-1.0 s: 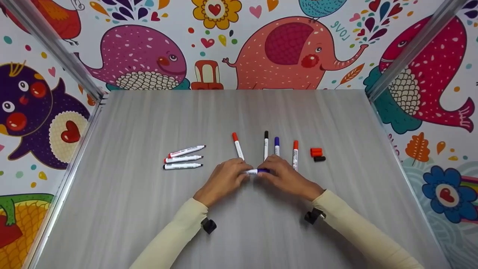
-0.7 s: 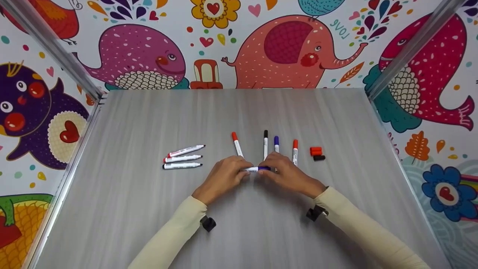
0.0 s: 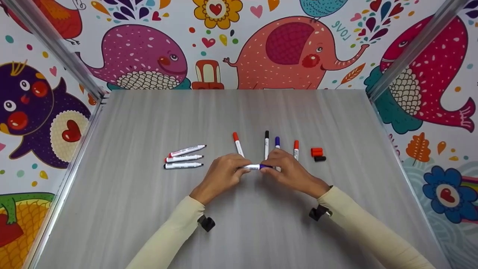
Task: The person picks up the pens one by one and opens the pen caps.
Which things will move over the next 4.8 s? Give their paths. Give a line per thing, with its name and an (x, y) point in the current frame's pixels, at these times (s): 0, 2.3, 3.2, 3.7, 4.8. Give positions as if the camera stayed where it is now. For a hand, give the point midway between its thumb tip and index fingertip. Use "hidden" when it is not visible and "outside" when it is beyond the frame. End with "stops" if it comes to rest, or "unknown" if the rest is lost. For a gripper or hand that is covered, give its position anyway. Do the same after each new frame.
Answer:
white marker with blue tip: (249, 167) (223, 151) (206, 148) (193, 158) (187, 167)
blue marker cap: (266, 167) (311, 147) (327, 149) (325, 157) (323, 162)
left hand: (251, 172) (220, 156) (205, 153) (193, 161) (186, 172)
right hand: (259, 174) (307, 153) (324, 153) (325, 161) (324, 167)

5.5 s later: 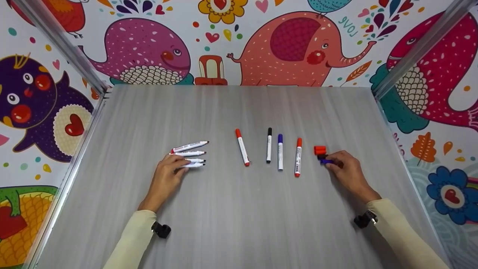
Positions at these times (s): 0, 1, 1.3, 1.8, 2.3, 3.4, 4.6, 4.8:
left hand: (188, 169) (189, 171) (188, 170) (189, 169) (193, 166) (215, 166) (237, 166) (238, 165)
right hand: (327, 166) (327, 166) (326, 166) (328, 163) (325, 161) (302, 156) (274, 147) (269, 146)

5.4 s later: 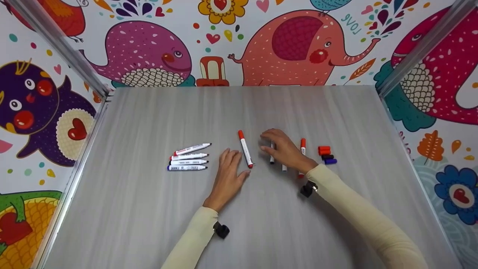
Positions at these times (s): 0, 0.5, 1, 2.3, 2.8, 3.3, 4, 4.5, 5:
white marker with red tip: (246, 152) (246, 152) (246, 152) (247, 154) (249, 158) (254, 159) (254, 160) (256, 161) (258, 164)
red marker cap: (241, 134) (241, 134) (241, 134) (243, 138) (248, 139) (262, 141) (275, 153) (278, 160) (278, 164)
left hand: (246, 166) (248, 164) (250, 163) (249, 163) (250, 169) (251, 171) (253, 167) (256, 167) (259, 169)
right hand: (260, 145) (251, 143) (244, 139) (240, 141) (248, 143) (259, 148) (269, 163) (270, 169) (269, 171)

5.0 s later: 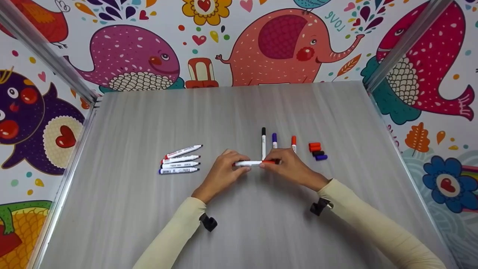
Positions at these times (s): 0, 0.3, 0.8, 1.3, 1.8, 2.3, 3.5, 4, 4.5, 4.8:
white marker with red tip: (249, 163) (249, 164) (250, 166) (249, 167) (249, 168) (249, 169) (250, 173) (250, 174) (210, 153) (211, 154)
red marker cap: (268, 162) (270, 162) (269, 166) (267, 166) (268, 168) (268, 169) (266, 172) (267, 174) (304, 151) (308, 150)
left hand: (250, 168) (252, 168) (251, 170) (251, 172) (252, 173) (252, 174) (253, 178) (253, 180) (211, 158) (211, 158)
right hand: (260, 170) (261, 171) (261, 174) (261, 176) (260, 176) (260, 177) (261, 180) (262, 180) (299, 159) (304, 157)

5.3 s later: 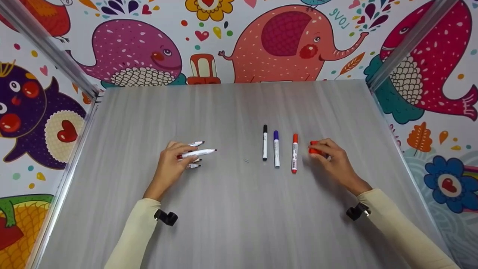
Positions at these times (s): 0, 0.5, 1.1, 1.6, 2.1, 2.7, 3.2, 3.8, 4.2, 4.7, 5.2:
white marker with red tip: (197, 152) (194, 164) (191, 175) (187, 176) (182, 176) (182, 175) (182, 172) (179, 167) stops
red marker cap: (314, 151) (313, 155) (311, 159) (311, 160) (318, 160) (322, 159) (322, 160) (319, 160) (319, 160) hidden hidden
left hand: (197, 156) (194, 168) (193, 176) (192, 177) (187, 179) (184, 179) (184, 178) (188, 177) (193, 175) (208, 172) (223, 170)
right hand: (309, 156) (310, 161) (309, 166) (308, 166) (317, 165) (321, 165) (321, 164) (320, 161) (318, 159) (310, 155) (297, 152)

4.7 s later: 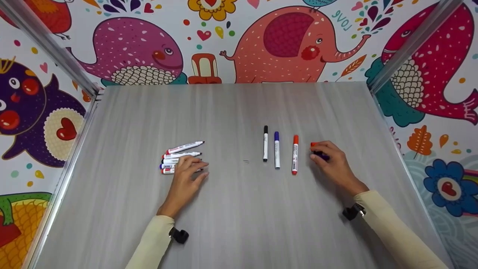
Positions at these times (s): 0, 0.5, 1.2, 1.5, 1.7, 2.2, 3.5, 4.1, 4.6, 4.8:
white marker with black cap: (265, 143) (265, 143) (265, 143) (265, 143) (265, 143) (265, 143) (264, 146) (264, 150) (264, 157) (263, 157)
left hand: (208, 172) (223, 170) (238, 167) (247, 165) (251, 164) (260, 161) (265, 159) (262, 164) (264, 170) (262, 170)
right hand: (310, 157) (297, 153) (287, 149) (281, 146) (278, 144) (270, 138) (263, 136) (265, 137) (264, 143) (264, 145)

